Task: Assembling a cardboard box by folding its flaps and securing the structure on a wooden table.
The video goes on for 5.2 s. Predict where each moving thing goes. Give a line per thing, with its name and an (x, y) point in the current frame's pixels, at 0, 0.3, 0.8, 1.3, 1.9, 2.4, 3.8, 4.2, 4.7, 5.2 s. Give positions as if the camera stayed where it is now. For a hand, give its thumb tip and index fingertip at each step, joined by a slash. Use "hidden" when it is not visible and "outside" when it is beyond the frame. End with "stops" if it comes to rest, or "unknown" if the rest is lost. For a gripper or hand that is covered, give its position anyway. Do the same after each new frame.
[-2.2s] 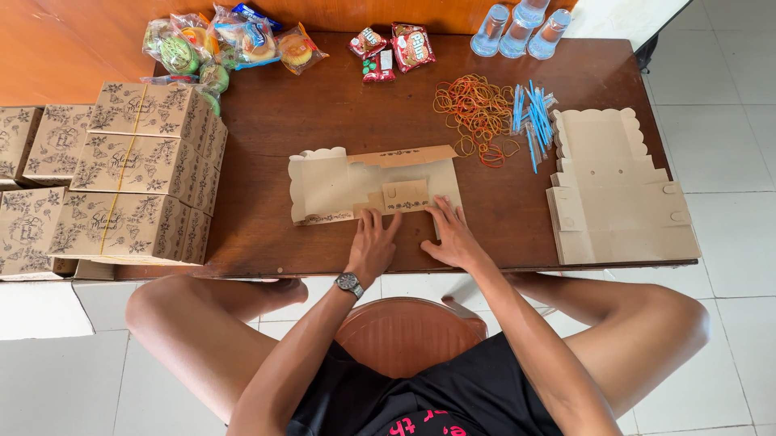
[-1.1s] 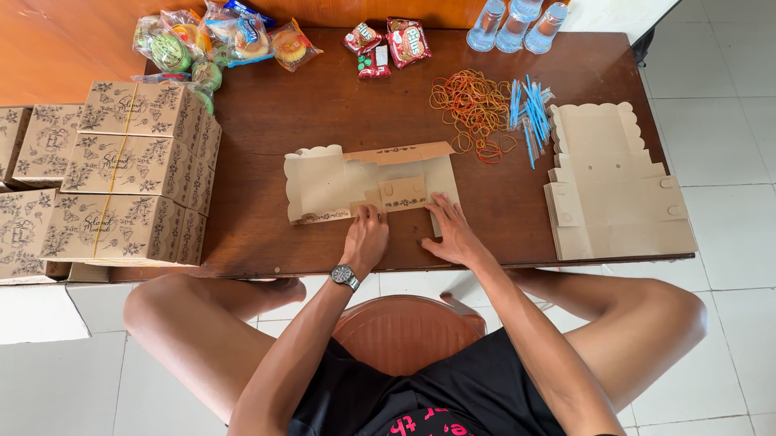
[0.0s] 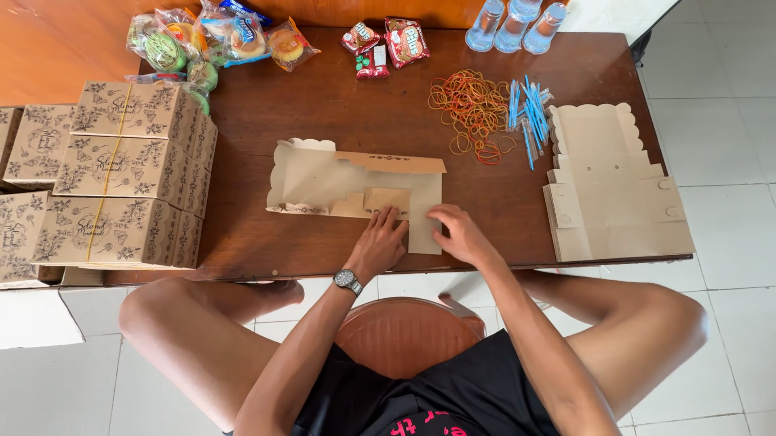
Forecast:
left hand: (398, 243)/(402, 227) (392, 242)/(405, 231) (391, 240)/(408, 217) (394, 241)/(409, 217) (398, 241)/(412, 215) (399, 242)/(411, 213) (398, 242)/(408, 214) (399, 239)/(419, 209) (402, 236)/(414, 211) (403, 238)/(412, 212)
right hand: (434, 230)/(426, 215) (450, 222)/(441, 209) (454, 221)/(450, 207) (432, 229)/(430, 202) (424, 233)/(424, 206) (426, 233)/(419, 209) (440, 219)/(441, 204) (436, 225)/(441, 206) (435, 227)/(440, 206) (436, 227)/(433, 205)

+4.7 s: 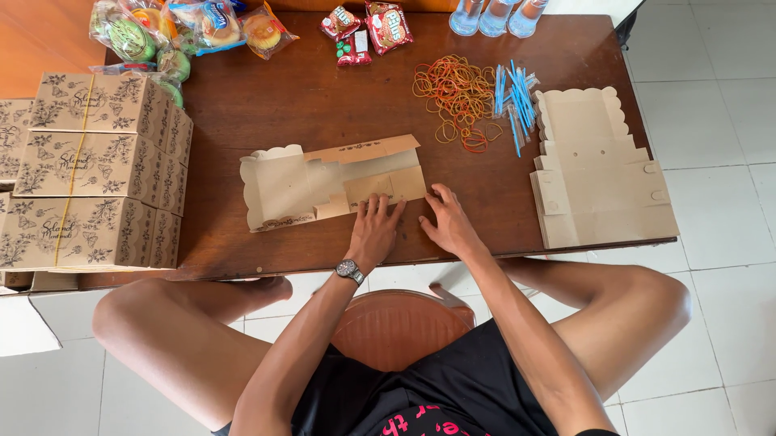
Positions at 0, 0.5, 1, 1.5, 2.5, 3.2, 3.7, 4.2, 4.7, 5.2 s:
brown cardboard box blank with folded flaps: (333, 183) (334, 184) (342, 172) (354, 165) (382, 173) (391, 169) stops
left hand: (390, 229)/(401, 203) (390, 230)/(399, 204) (390, 233)/(397, 213) (389, 228)/(391, 204) (385, 229)/(383, 221) (378, 236)/(361, 210) (384, 246)/(359, 208) (383, 239)/(358, 207) (367, 204)/(351, 217) (361, 202)/(352, 207)
right hand: (422, 218)/(427, 197) (423, 218)/(419, 196) (419, 218)/(421, 207) (408, 230)/(419, 200) (413, 208)/(401, 203) (420, 200)/(422, 192) (435, 208)/(430, 187) (424, 248)/(427, 181) (429, 208)/(440, 197) (434, 197)/(447, 197)

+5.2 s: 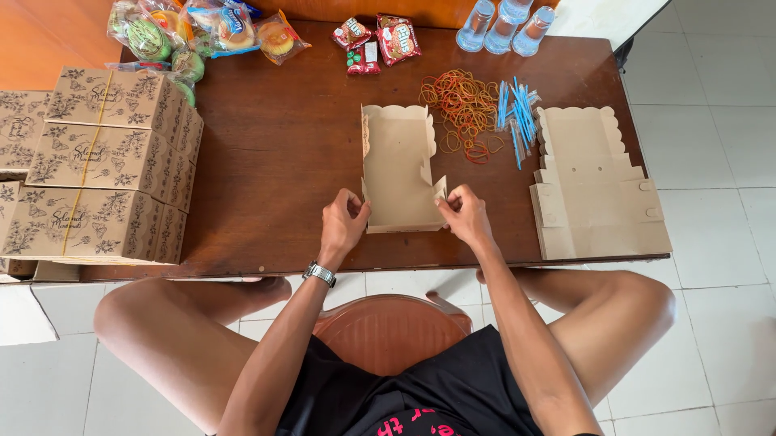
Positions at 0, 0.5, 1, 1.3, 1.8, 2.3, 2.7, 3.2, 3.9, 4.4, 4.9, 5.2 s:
brown cardboard box blank with folded flaps: (400, 171) (395, 179) (392, 186) (393, 183) stops
left hand: (367, 205)/(358, 210) (367, 228)/(361, 222) (359, 232)/(353, 230) (364, 229)/(362, 229) (369, 229)/(360, 226) (354, 231)/(353, 223) (360, 232)/(351, 220) (365, 235)/(354, 221) (366, 237)/(357, 223) (368, 237)/(360, 225) (369, 232)/(364, 225) (375, 233)/(366, 224)
right hand: (439, 203)/(451, 204) (434, 214)/(443, 220) (399, 225)/(412, 226) (364, 240)/(370, 233) (370, 240)/(370, 229) (377, 235)/(377, 226) (378, 234)/(379, 225) (376, 234)/(377, 226) (376, 238)/(375, 226) (377, 238)/(374, 225) (380, 232)/(376, 222) (380, 231)/(376, 223)

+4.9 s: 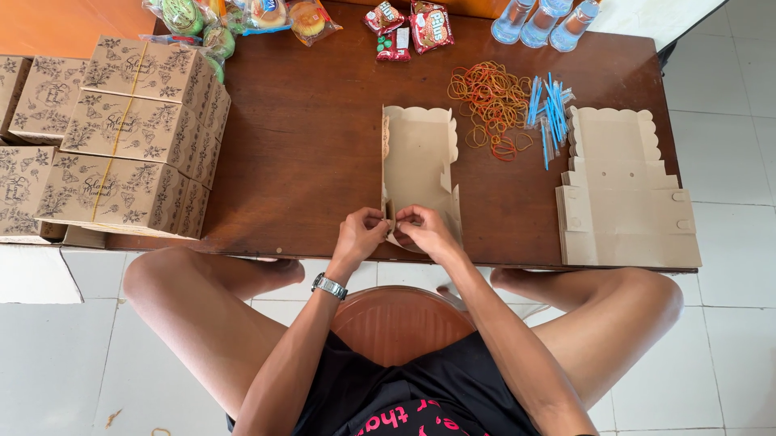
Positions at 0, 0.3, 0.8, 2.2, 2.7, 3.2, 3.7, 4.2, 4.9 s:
left hand: (387, 224)/(383, 218) (394, 226)/(385, 217) (390, 229)/(383, 217) (389, 227)/(386, 236) (387, 226)/(384, 234) (389, 223)/(380, 235) (458, 258)/(471, 244) (453, 251)/(458, 233) (437, 232)/(445, 215)
right hand: (399, 226)/(395, 215) (398, 224)/(395, 216) (398, 223)/(392, 215) (400, 224)/(393, 213) (483, 204)/(486, 188) (459, 233)/(464, 227) (460, 220)/(463, 224) (457, 220)/(453, 225) (452, 220)/(443, 227)

